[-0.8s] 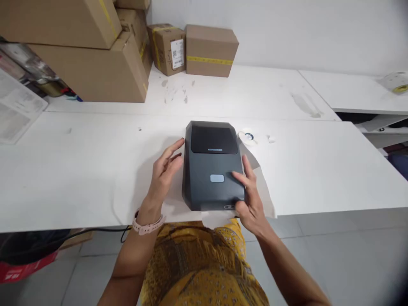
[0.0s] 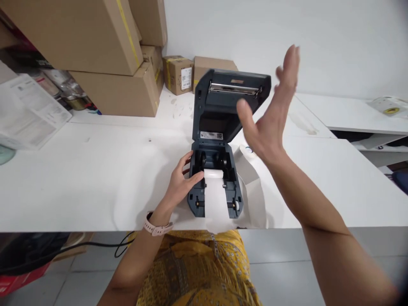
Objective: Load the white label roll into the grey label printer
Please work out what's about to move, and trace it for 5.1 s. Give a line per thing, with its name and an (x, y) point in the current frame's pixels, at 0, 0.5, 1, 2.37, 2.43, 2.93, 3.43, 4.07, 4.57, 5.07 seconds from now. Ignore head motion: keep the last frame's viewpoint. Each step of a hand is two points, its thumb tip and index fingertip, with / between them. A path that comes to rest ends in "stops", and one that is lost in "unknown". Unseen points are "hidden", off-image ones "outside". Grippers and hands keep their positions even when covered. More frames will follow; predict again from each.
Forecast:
grey label printer with hinged lid: (215, 149) (215, 149) (215, 149) (215, 149) (215, 149) (215, 149) (215, 149) (215, 149) (215, 149) (217, 174)
large white label roll: (247, 153) (247, 153) (247, 153) (232, 150) (219, 161) (209, 163) (212, 164) (212, 164) (212, 164) hidden
small white paper roll: (214, 174) (214, 174) (315, 179) (271, 172) stops
left hand: (205, 171)/(194, 151) (203, 172)/(193, 149) (200, 170)/(188, 147) (197, 171)/(188, 145) (197, 171)/(188, 146) (196, 172)/(189, 146) (198, 170)/(191, 148) (208, 184)/(196, 151) (211, 204)/(185, 171) (207, 213)/(176, 178)
right hand: (244, 104)/(273, 59) (207, 172)/(205, 175) (326, 176)/(295, 173) (225, 171)/(218, 148) (222, 173)/(214, 151) (206, 180)/(199, 158) (209, 227)/(204, 196) (207, 238)/(197, 207) (283, 65)/(267, 56) (249, 195)/(229, 185)

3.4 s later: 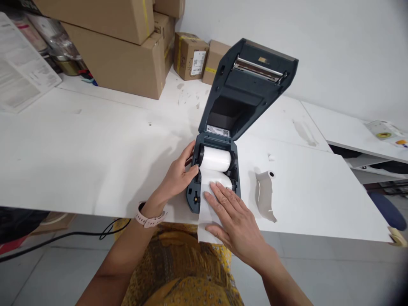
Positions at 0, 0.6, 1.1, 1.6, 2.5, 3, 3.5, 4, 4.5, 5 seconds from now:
grey label printer with hinged lid: (218, 138) (218, 138) (218, 138) (220, 171) (219, 170) (222, 172) (222, 172) (222, 172) (222, 172) (226, 170)
left hand: (200, 164)/(196, 139) (211, 180)/(201, 143) (210, 201)/(186, 163) (206, 210)/(177, 169) (205, 188)/(191, 159) (207, 235)/(201, 245) (189, 231)/(190, 248) (216, 220)/(190, 173) (197, 200)/(190, 169) (192, 188)/(201, 154)
right hand: (205, 224)/(206, 192) (202, 234)/(197, 203) (321, 61)/(302, 47) (256, 198)/(236, 185) (241, 203)/(248, 170) (242, 203)/(245, 169) (237, 204)/(237, 185) (226, 200)/(223, 195) (247, 213)/(251, 183) (265, 218)/(269, 170)

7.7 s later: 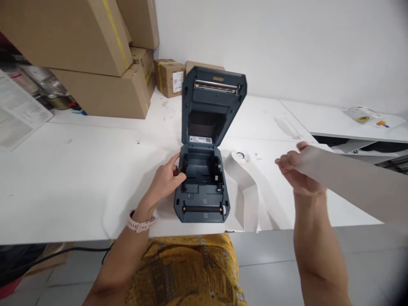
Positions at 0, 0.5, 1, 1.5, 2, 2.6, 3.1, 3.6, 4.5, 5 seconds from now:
grey label printer with hinged lid: (203, 147) (203, 147) (203, 147) (203, 147) (203, 147) (203, 147) (203, 147) (208, 153) (205, 177) (204, 178)
small white paper roll: (300, 159) (200, 175) stops
left hand: (181, 174)/(181, 152) (181, 175)/(182, 153) (182, 175)/(182, 153) (183, 174)/(182, 153) (188, 173)/(183, 152) (190, 172)/(184, 152) (201, 203)/(179, 166) (199, 229)/(173, 186) (195, 205)/(178, 178) (210, 225)/(215, 254)
right hand: (307, 156)/(280, 149) (195, 181)/(190, 171) (198, 237)/(191, 191) (216, 223)/(189, 202) (213, 226)/(188, 211) (211, 226)/(187, 211) (249, 175)/(243, 148) (252, 136)/(226, 134) (216, 201)/(231, 171) (217, 201)/(229, 172)

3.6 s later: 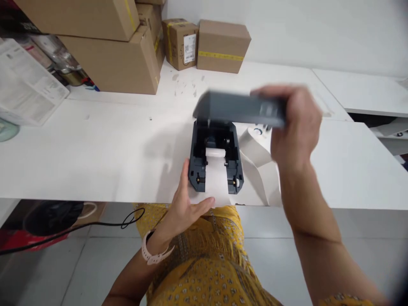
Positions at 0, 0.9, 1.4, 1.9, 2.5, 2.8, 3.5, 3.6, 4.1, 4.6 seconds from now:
grey label printer with hinged lid: (223, 128) (219, 152) (219, 152) (219, 152) (219, 152) (219, 152) (219, 121) (218, 120) stops
small white paper roll: (215, 153) (215, 153) (215, 153) (215, 153) (215, 153) (215, 153) (215, 153) (215, 153) (214, 152) outside
left hand: (212, 198)/(187, 159) (209, 176)/(192, 151) (223, 195)/(226, 220) (229, 190)/(224, 216) (178, 175)/(192, 174) (195, 170)/(191, 148) (200, 144)/(193, 130) (202, 147)/(193, 130) (196, 148)/(190, 123) (195, 146)/(191, 121)
right hand: (282, 96)/(249, 97) (231, 173)/(247, 146) (231, 173)/(245, 147) (232, 173)/(244, 147) (215, 184)/(217, 168) (234, 189)/(240, 160) (262, 34)/(287, 0) (257, 42)/outside (209, 150)/(205, 153) (396, 130)/(350, 129)

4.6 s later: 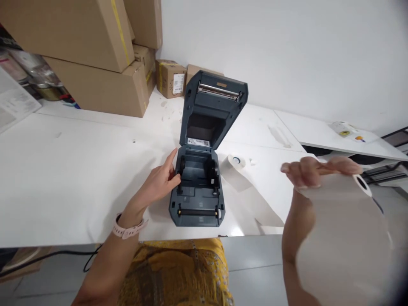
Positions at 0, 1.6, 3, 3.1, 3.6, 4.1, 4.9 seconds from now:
grey label printer with hinged lid: (200, 150) (200, 150) (200, 150) (200, 150) (200, 150) (200, 150) (201, 180)
large white label roll: (235, 164) (220, 164) (199, 171) (199, 171) (199, 171) (199, 171) hidden
small white paper roll: (344, 180) hidden (253, 171) stops
left hand: (179, 174)/(177, 148) (180, 175)/(180, 150) (186, 174)/(179, 151) (186, 174)/(179, 151) (218, 232)/(217, 201) (219, 245)/(217, 208) (165, 230)/(174, 207)
right hand: (332, 174)/(304, 168) (209, 183)/(200, 156) (181, 241)/(180, 210) (182, 240)/(180, 210) (186, 236)/(184, 217) (246, 202)/(239, 206) (220, 214)/(210, 205)

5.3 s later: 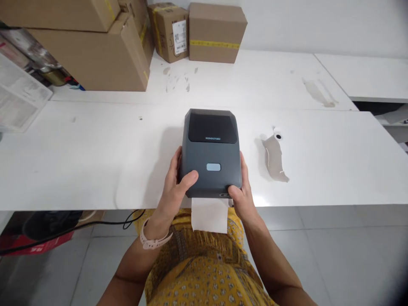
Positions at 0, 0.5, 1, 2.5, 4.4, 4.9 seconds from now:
large white label roll: hidden hidden hidden hidden (242, 131) (251, 131)
left hand: (195, 170)/(185, 146) (182, 193)/(171, 172) (207, 219)/(207, 221) (196, 195)/(177, 167) (185, 153)/(189, 134) (185, 152)/(188, 134)
right hand: (227, 184)/(240, 152) (227, 181)/(246, 152) (230, 184)/(225, 164) (237, 184)/(226, 168) (245, 147)/(220, 101) (253, 137)/(249, 110)

